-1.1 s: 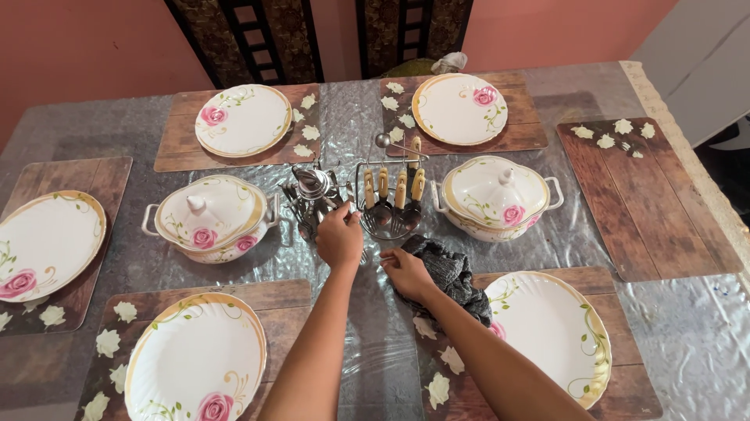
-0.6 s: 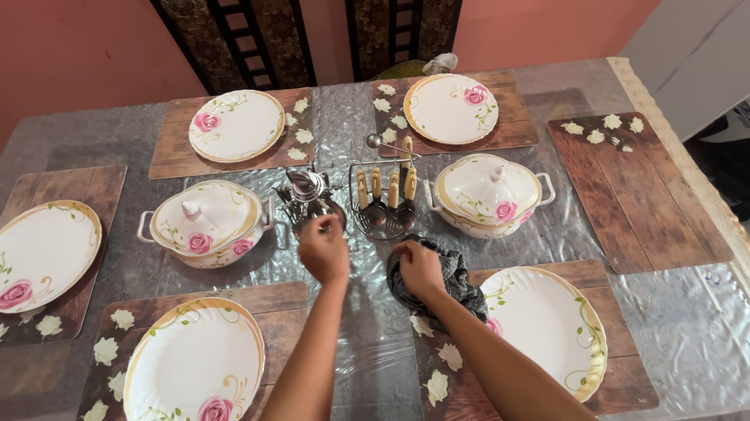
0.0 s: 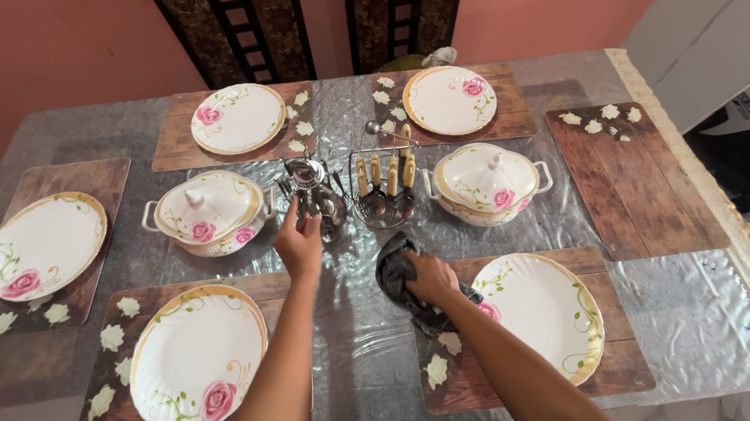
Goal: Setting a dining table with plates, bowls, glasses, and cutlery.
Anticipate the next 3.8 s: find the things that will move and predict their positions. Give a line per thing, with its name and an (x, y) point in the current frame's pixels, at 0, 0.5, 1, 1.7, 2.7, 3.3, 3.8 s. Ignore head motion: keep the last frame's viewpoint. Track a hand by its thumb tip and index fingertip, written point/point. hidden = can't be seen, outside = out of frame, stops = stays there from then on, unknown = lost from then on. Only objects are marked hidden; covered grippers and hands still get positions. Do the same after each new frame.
dark grey cloth: (410, 283) (382, 303) (370, 293) (360, 315) (370, 318) (371, 295) (371, 295)
left hand: (320, 219)/(304, 203) (303, 313)/(301, 296) (335, 312)/(323, 278) (405, 329)/(394, 298) (401, 339)/(387, 313) (296, 371)/(276, 355) outside
right hand: (408, 284)/(403, 254) (367, 334)/(351, 293) (376, 329)/(351, 294) (423, 296)/(408, 278) (434, 293)/(416, 287) (318, 340)/(303, 335) outside

